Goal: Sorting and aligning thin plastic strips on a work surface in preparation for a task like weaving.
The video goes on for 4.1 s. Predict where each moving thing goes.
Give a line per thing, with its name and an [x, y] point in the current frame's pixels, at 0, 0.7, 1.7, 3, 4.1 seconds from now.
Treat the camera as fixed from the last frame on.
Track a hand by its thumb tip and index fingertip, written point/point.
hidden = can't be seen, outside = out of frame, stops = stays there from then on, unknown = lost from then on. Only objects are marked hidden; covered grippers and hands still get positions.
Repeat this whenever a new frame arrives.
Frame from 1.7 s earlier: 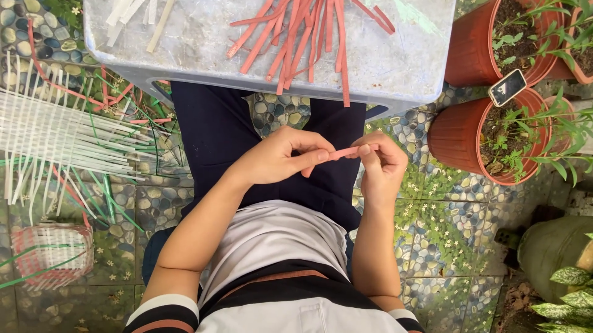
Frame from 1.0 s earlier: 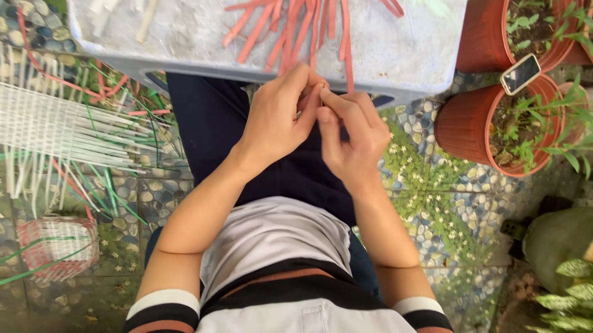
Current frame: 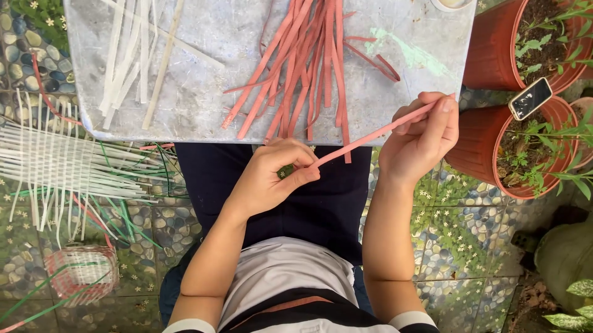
straight red plastic strip: [380, 132] [420, 174] [345, 172] [424, 57] [424, 57]
bent red plastic strip: [373, 61] [373, 61] [373, 61] [368, 59] [335, 187]
left hand: [321, 171]/[309, 178] [324, 162]/[336, 158] [335, 175]/[341, 176] [330, 196]/[333, 191] [292, 181]/[301, 176]
right hand: [447, 105]/[424, 99] [350, 156]/[346, 151] [355, 167]/[348, 160] [380, 77]/[379, 65] [373, 201]/[366, 203]

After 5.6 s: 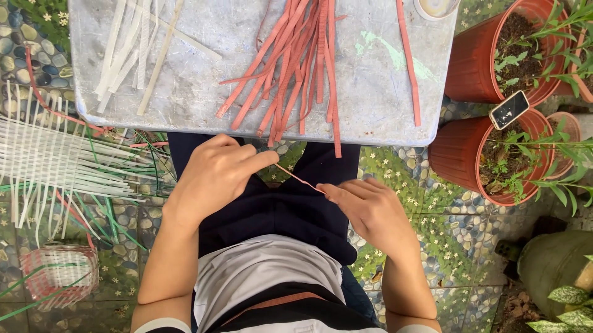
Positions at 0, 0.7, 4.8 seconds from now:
bent red plastic strip: [298, 179] [439, 43] [403, 36]
left hand: [257, 155]/[275, 157] [205, 143]/[209, 131] [266, 168]/[272, 167]
right hand: [336, 194]/[323, 191] [448, 93]/[443, 79] unknown

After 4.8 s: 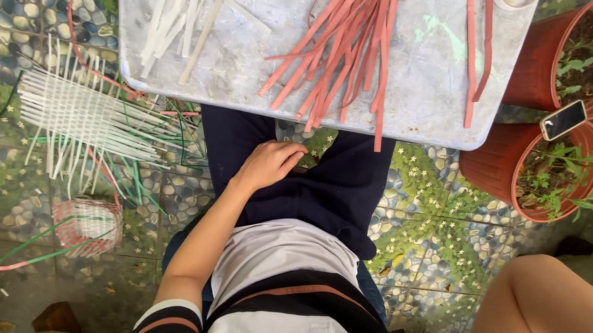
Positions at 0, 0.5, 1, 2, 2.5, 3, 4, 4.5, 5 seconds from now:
bunch of white plastic strips: [174, 26] [174, 26] [174, 26] outside outside outside outside outside outside
left hand: [300, 153]/[305, 152] [301, 151]/[305, 152] [304, 159]/[305, 160] [218, 33]/[219, 51] [188, 31]/[195, 56] [221, 51]/[228, 77] [182, 48]/[192, 75] [178, 14]/outside outside

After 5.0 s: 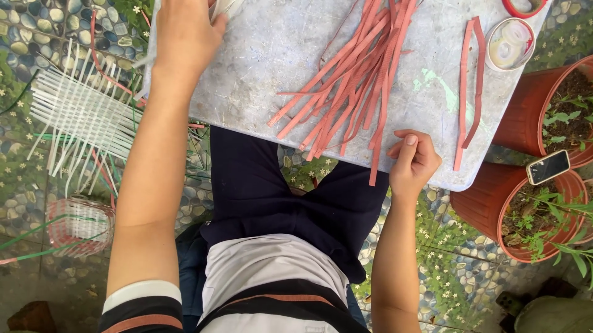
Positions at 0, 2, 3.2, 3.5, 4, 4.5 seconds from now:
straight red plastic strip: [462, 94] [462, 94] [462, 94] [462, 94] [463, 106] [422, 102]
bent red plastic strip: [479, 83] [479, 83] [492, 89] [466, 108] [465, 97] [485, 93]
bunch of red plastic strips: [363, 74] [363, 74] [319, 81] [319, 81] [312, 81] [309, 81]
bunch of white plastic strips: [221, 9] [183, 53] stops
left hand: [221, 17]/outside [329, 36]/outside [319, 84]/[335, 68] [319, 83]/[335, 67] [310, 84]/[327, 69] [307, 87]/[324, 73]
right hand: [414, 135]/[396, 136] [406, 126]/[404, 110] [473, 104]/[478, 110] [454, 112]/[464, 113] [454, 125]/[460, 124] [431, 116]/[421, 114]

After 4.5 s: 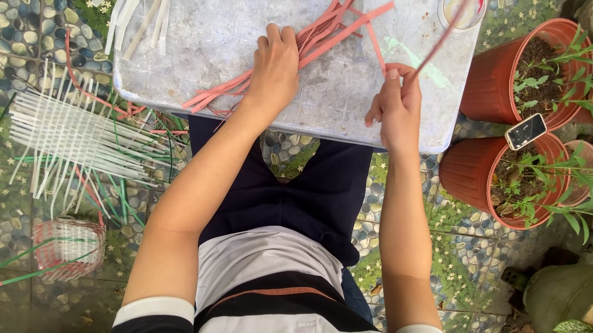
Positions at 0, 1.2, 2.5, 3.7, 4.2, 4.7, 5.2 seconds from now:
bunch of red plastic strips: [278, 61] [368, 98] [454, 109] [334, 77] [344, 38] stops
left hand: [277, 67]/[290, 51] [360, 109]/[369, 82] [306, 132]/[336, 116] [338, 107]/[342, 109] [347, 46]/[347, 43] [346, 60]/[349, 53] [352, 69]/[348, 67]
right hand: [393, 72]/[385, 74] [352, 123]/[348, 110] [386, 123]/[382, 130] [323, 117]/[321, 96] [347, 61]/[349, 39] [359, 48]/[357, 40] [359, 62]/[348, 51]

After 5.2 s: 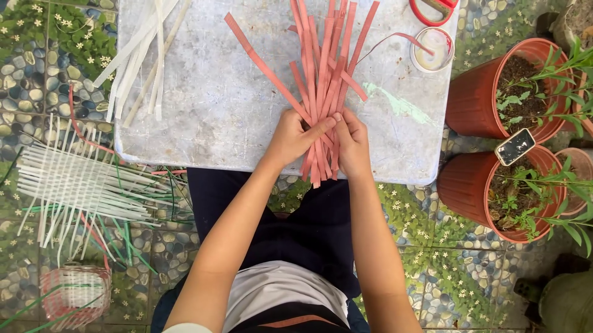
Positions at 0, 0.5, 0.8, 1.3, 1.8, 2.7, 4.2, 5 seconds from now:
bunch of red plastic strips: [322, 95] [322, 92] [319, 95] [319, 95] [317, 94] [313, 93] [319, 106] [331, 115]
left hand: [332, 120]/[329, 117] [320, 110]/[318, 132] [337, 121]/[336, 111] [335, 117]/[337, 108] [334, 120]/[333, 112] [312, 113]/[315, 135] [317, 112]/[321, 115] [307, 126]/[331, 105]
right hand: [339, 111]/[327, 102] [346, 115]/[332, 117] [334, 115]/[328, 124] [334, 114]/[322, 116] [342, 118]/[329, 128] [311, 126]/[317, 109] [336, 115]/[322, 104] [313, 139]/[323, 105]

